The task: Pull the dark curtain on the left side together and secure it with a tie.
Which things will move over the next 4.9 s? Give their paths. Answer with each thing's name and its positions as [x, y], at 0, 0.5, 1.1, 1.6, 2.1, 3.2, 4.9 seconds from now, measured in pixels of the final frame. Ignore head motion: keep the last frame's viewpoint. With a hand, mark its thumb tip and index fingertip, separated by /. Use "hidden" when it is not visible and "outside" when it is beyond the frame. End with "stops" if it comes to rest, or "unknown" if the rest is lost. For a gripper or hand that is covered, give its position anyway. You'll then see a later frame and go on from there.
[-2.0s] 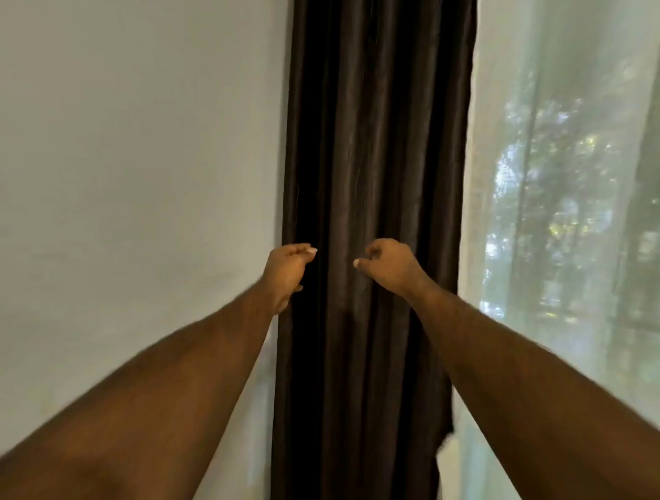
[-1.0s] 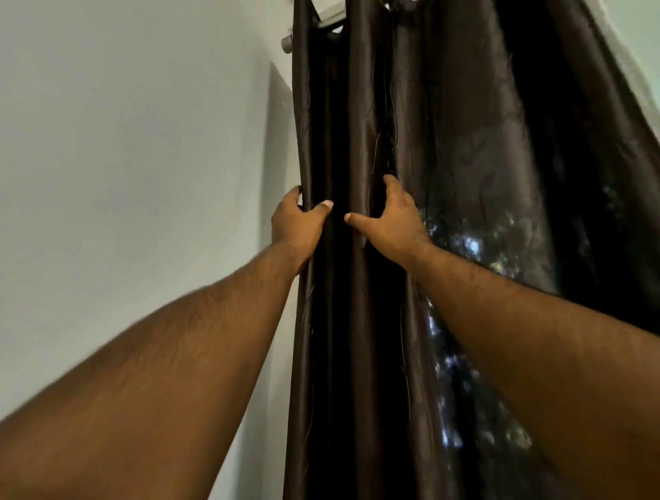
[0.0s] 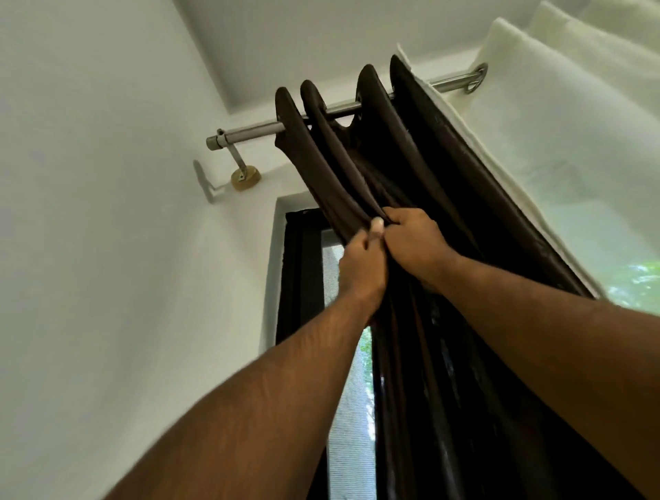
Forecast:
dark brown curtain: [433, 350] [402, 339] [322, 362] [411, 365] [260, 382] [275, 459] [383, 349]
left hand: [386, 214]/[393, 231] [335, 230]/[326, 214] [247, 228]/[247, 219] [348, 227]/[330, 188] [244, 217]/[242, 195] [250, 302]/[240, 324] [328, 167]/[339, 169]
right hand: [383, 226]/[375, 215] [389, 215]/[420, 175] [262, 230]/[269, 216] [398, 185]/[425, 155] [257, 210]/[255, 204] [299, 360]/[299, 364] unknown

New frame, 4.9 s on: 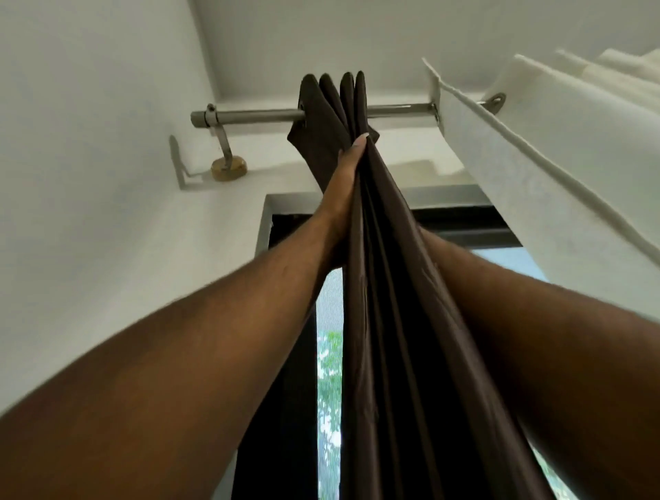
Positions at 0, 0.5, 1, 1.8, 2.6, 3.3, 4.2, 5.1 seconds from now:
dark brown curtain: [402, 381] outside hidden hidden hidden hidden hidden hidden
left hand: [362, 143]/[372, 150] [487, 311]/[460, 265] outside/[351, 374] outside unknown

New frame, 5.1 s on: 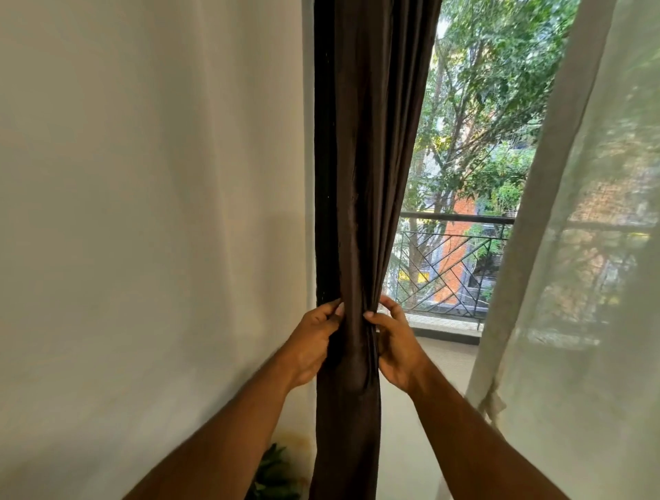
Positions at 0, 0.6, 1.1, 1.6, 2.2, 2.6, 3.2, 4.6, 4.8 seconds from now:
dark brown curtain: [363, 222] [363, 230] [359, 242] [360, 245] [358, 257] [340, 281] [346, 281] [320, 277] [326, 271]
dark tie band with white fastener: hidden hidden [319, 354] [303, 399] [312, 410] [336, 418] [329, 407] [314, 381] [320, 362]
left hand: [346, 307]/[361, 302] [349, 351]/[345, 347] [324, 343]/[310, 351] [338, 366]/[353, 362] [315, 389]/[321, 353] [324, 421]/[324, 415] [322, 398]/[322, 398] [326, 400]/[318, 393] [323, 373]/[321, 360]
right hand: [363, 315]/[366, 296] [358, 328]/[349, 326] [365, 335]/[354, 324] [353, 361]/[344, 343] [367, 366]/[385, 356] [370, 427]/[337, 404] [343, 415]/[363, 415] [322, 378]/[334, 385] [330, 362]/[330, 355]

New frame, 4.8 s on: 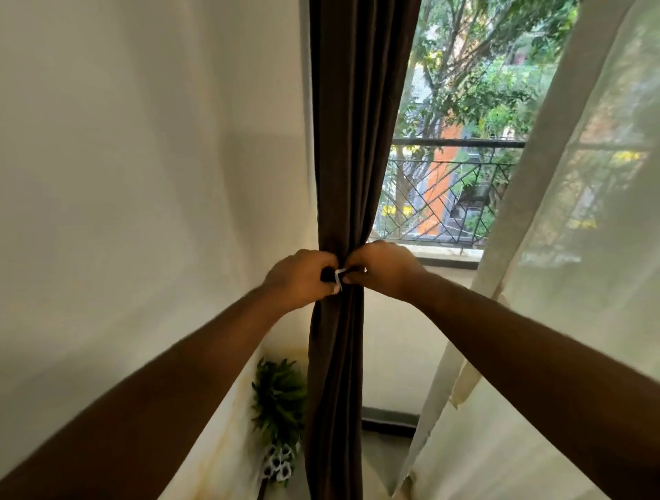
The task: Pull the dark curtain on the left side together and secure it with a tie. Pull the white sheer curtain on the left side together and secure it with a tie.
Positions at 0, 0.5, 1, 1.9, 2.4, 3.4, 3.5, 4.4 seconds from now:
white sheer curtain: [572, 242] [572, 242] [572, 242] hidden hidden outside outside hidden
dark tie band with white fastener: [338, 276] [382, 259] hidden hidden hidden hidden hidden hidden
left hand: [340, 288]/[337, 277] [426, 189]/[422, 162] outside unknown
right hand: [346, 277]/[345, 271] [432, 191]/[425, 163] outside unknown

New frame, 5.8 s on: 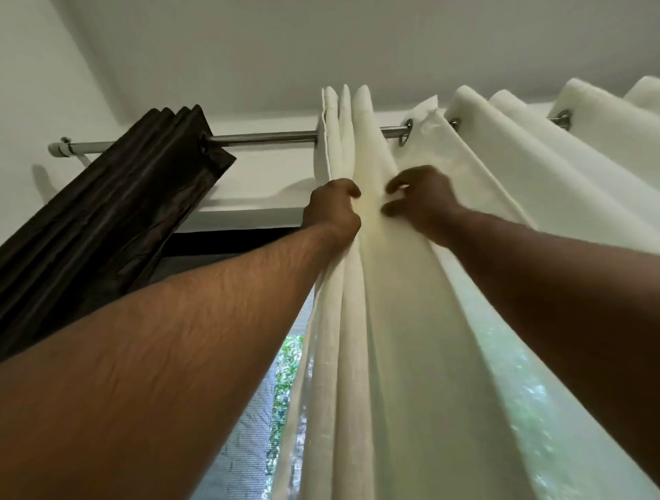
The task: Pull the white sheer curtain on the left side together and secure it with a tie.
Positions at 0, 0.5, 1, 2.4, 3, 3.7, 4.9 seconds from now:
white sheer curtain: [402, 350] [405, 331] [454, 330] [373, 349] [371, 363] [370, 407] hidden
left hand: [341, 214]/[358, 188] [385, 188]/[372, 171] [393, 194]/[410, 175] [336, 224]/[316, 162] [368, 182]/[364, 207] [329, 219]/[315, 221] outside
right hand: [389, 214]/[389, 194] [376, 197]/[372, 172] [466, 188]/[469, 172] [399, 229]/[385, 219] [348, 220]/[345, 228] [334, 239]/[348, 246] outside

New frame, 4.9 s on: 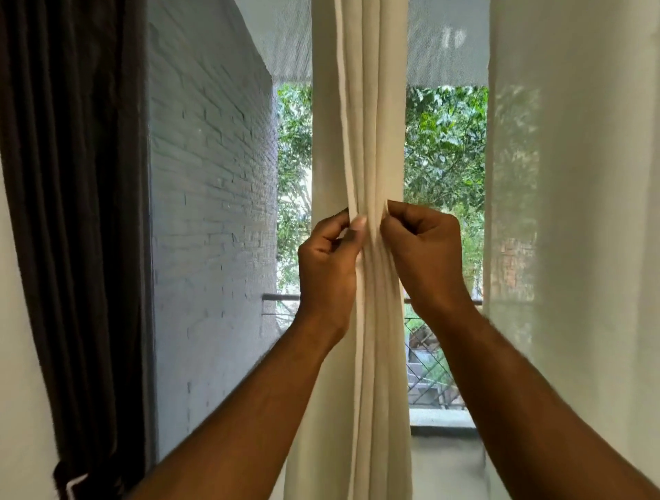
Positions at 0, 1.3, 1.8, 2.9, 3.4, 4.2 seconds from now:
white sheer curtain: [366, 268] [346, 310] [329, 375] [324, 392] [324, 393] [320, 403]
left hand: [361, 219]/[364, 208] [342, 336]/[325, 298] [310, 497]/[333, 473] outside outside outside
right hand: [382, 213]/[366, 202] [332, 321]/[358, 343] [322, 489]/[329, 466] outside outside outside

